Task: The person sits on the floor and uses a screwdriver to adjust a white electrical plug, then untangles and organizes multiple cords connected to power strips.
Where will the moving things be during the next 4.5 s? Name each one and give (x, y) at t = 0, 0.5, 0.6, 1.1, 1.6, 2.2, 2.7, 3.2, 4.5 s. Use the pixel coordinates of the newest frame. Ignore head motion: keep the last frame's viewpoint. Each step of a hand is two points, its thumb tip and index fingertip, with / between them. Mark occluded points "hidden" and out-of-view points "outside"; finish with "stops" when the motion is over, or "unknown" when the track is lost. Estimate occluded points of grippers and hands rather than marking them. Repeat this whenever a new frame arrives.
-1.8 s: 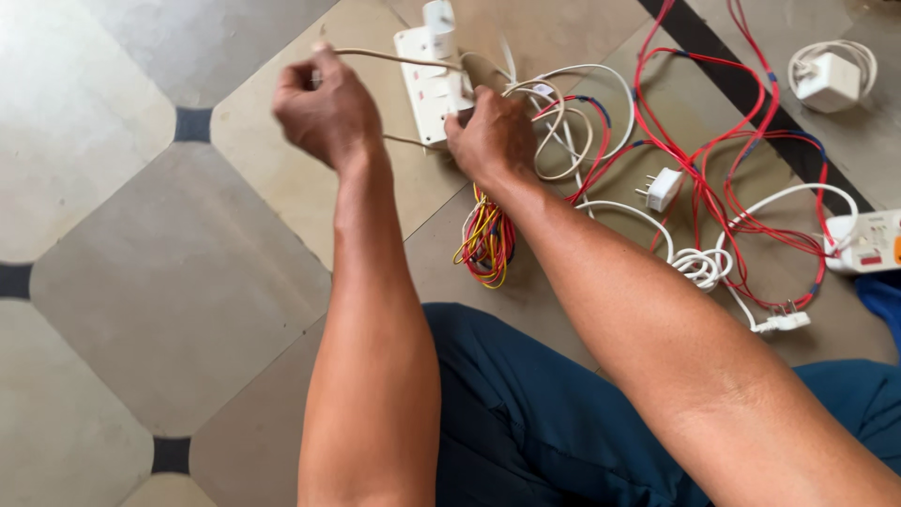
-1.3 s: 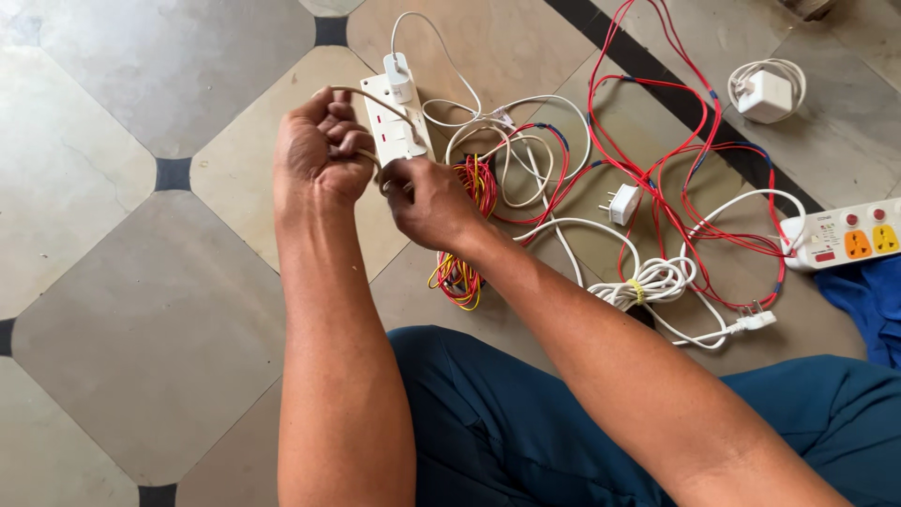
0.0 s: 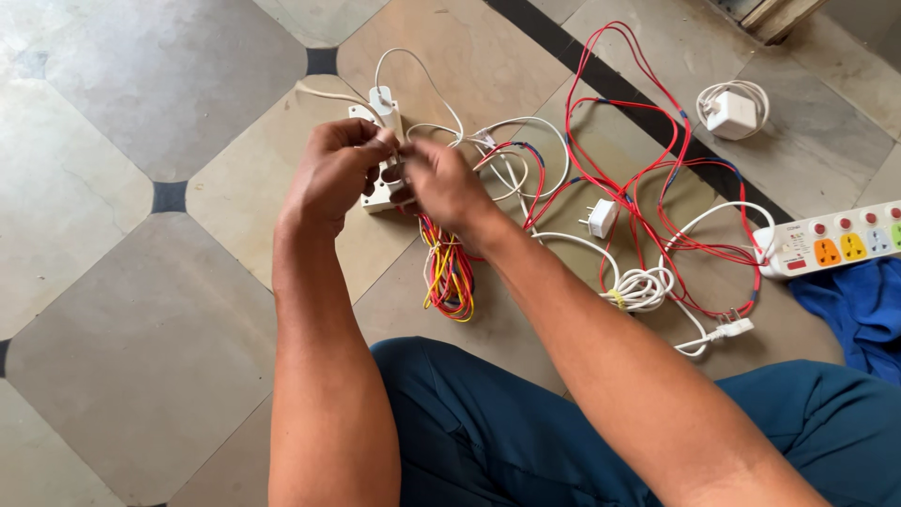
white charger with beige cable: (390, 175) (396, 173) (392, 173) (394, 184) (394, 186) (380, 175) (384, 163) (382, 159) (366, 102)
left hand: (391, 131)/(390, 149) (372, 109)/(383, 121) (392, 130)/(394, 134) (407, 129)/(414, 138) (413, 134)/(429, 160) (372, 131)/(368, 133) (396, 190)/(371, 160) (412, 173)/(380, 161) (359, 67)/(374, 75)
right hand: (396, 160)/(387, 169) (409, 177)/(413, 175) (413, 155)/(417, 161) (448, 110)/(430, 125) (459, 111)/(448, 124) (613, 91)/(603, 108) (526, 183)/(531, 175) (407, 217)/(420, 157) (463, 210)/(478, 162)

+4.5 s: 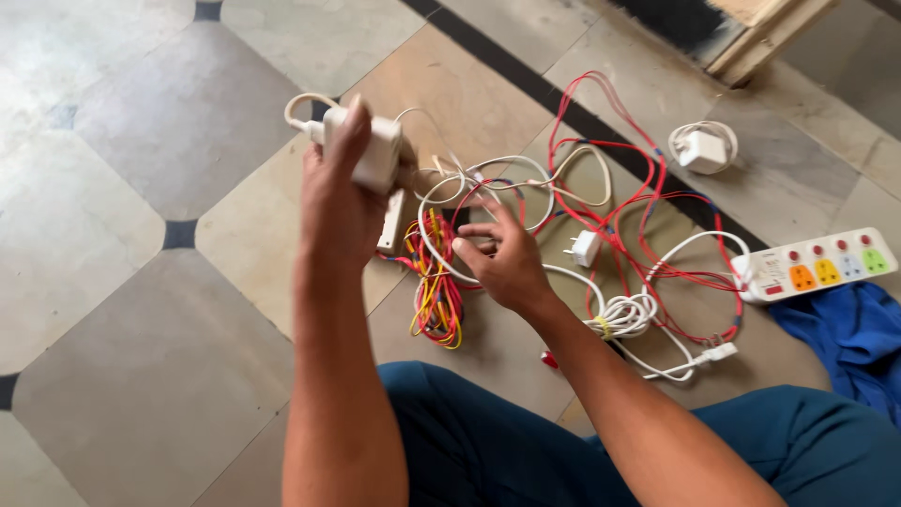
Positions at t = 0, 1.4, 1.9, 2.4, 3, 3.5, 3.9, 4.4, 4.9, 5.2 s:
white charger with beige cable: (363, 148) (318, 205) (439, 202) (481, 242) (499, 251) (506, 254) (504, 240) (475, 203) (491, 214) (515, 231)
left hand: (358, 119)/(371, 126) (340, 182)/(300, 201) (473, 203)/(431, 199) (512, 244)/(485, 240) (532, 258)/(510, 251) (533, 263)/(513, 253) (528, 244)/(509, 238) (504, 192)/(480, 196) (520, 210)/(483, 198) (547, 239)/(521, 226)
right hand: (452, 244)/(466, 201) (810, 230)/(823, 229) (811, 234)/(825, 220) (632, 316)/(635, 289) (579, 344)/(581, 307) (569, 321)/(596, 267) (633, 292)/(658, 261) (645, 323)/(657, 309) (826, 329)/(858, 323) (863, 345)/(886, 346)

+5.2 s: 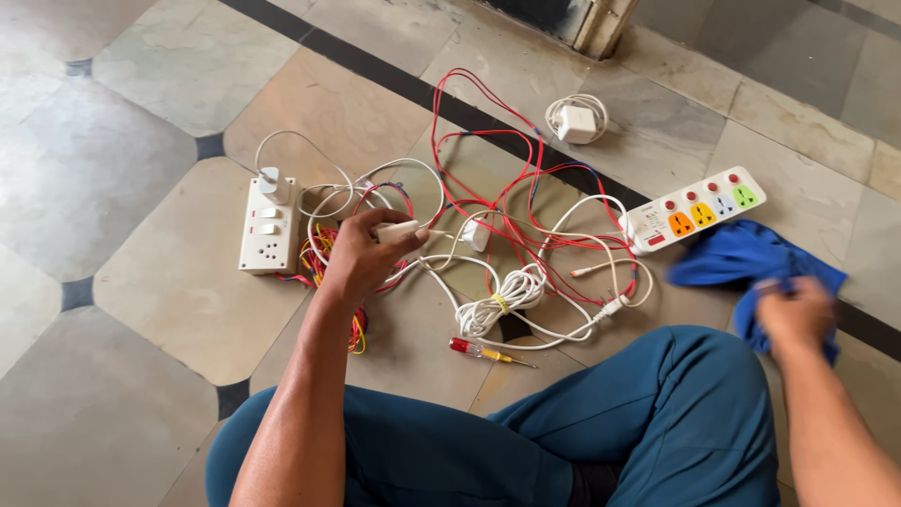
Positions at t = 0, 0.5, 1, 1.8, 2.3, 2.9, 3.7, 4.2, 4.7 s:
white charger with beige cable: (397, 232) (451, 250) (338, 198) (459, 224) (400, 187) (314, 169) (451, 228) (411, 218) (278, 198)
blue cloth: (763, 273) (577, 259) (527, 266) (555, 263) (539, 270) (539, 280) (552, 272) (555, 276) (547, 273)
left hand: (424, 236)/(407, 227) (466, 261)/(465, 241) (341, 184)/(341, 185) (450, 214)/(450, 206) (417, 197)/(391, 181) (337, 163)/(307, 164) (479, 233)/(453, 223) (445, 235)/(436, 223) (317, 195)/(311, 198)
right hand: (761, 282)/(783, 280) (489, 277)/(504, 267) (493, 269)/(500, 259) (459, 284)/(466, 272) (462, 281)/(473, 273) (521, 273)/(537, 266) (461, 289)/(480, 278) (459, 283)/(479, 271) (470, 283)/(483, 274)

